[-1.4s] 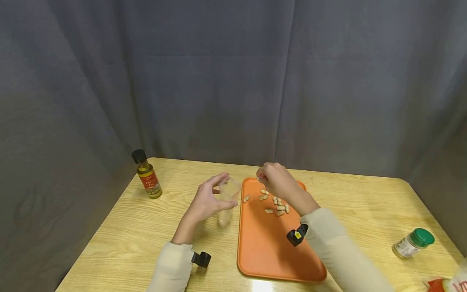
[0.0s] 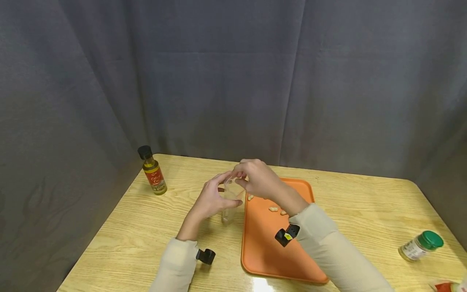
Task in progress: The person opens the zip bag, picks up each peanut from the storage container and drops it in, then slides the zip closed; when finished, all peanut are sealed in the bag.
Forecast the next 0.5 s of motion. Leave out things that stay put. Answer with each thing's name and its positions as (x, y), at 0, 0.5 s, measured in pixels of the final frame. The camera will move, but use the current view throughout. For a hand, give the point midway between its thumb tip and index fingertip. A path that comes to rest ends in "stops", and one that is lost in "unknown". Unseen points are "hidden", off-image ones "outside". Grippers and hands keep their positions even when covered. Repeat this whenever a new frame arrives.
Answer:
right hand: (235, 178) (267, 190)

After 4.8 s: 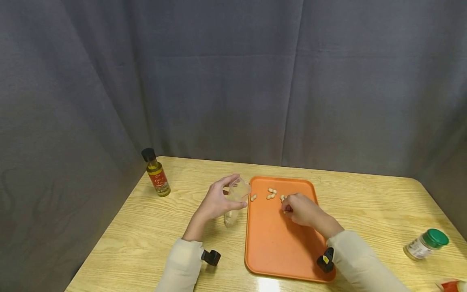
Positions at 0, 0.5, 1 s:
peanut in shell: (287, 212) (284, 200) (267, 183)
right hand: (284, 209) (282, 196) (264, 183)

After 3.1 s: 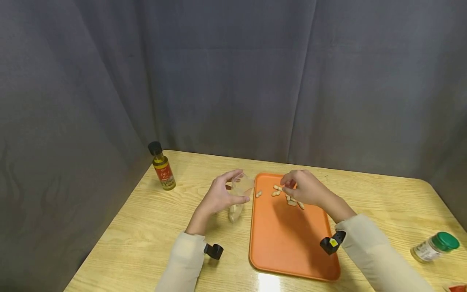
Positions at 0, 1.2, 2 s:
peanut in shell: (301, 204) (300, 202) (261, 174)
right hand: (280, 185) (298, 197) (263, 174)

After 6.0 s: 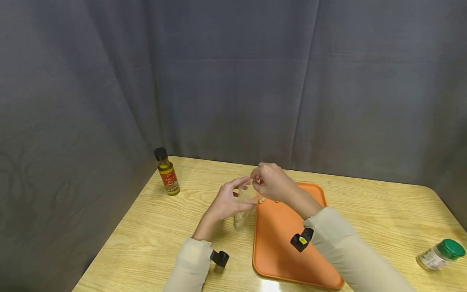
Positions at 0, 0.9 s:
peanut in shell: (254, 181) (246, 186)

